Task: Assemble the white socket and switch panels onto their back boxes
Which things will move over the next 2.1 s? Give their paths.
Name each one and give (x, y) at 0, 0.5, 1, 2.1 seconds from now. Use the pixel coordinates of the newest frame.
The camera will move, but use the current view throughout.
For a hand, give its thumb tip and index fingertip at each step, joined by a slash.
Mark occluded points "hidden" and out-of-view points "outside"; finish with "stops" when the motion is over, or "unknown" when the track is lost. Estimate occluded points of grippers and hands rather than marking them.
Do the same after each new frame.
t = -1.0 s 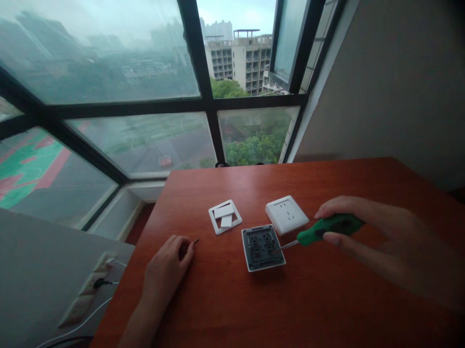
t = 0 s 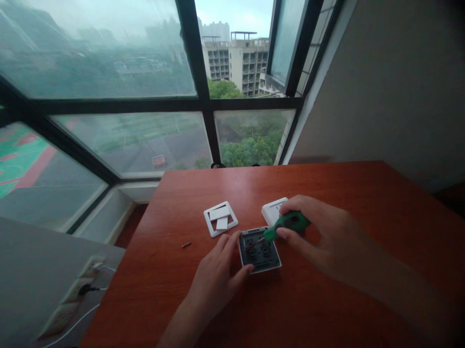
green-handled screwdriver: (282, 227) (260, 228) (264, 214) (257, 220)
right hand: (284, 231)/(282, 218) (245, 227)/(258, 227) (251, 219)/(252, 197) (243, 212)/(261, 208)

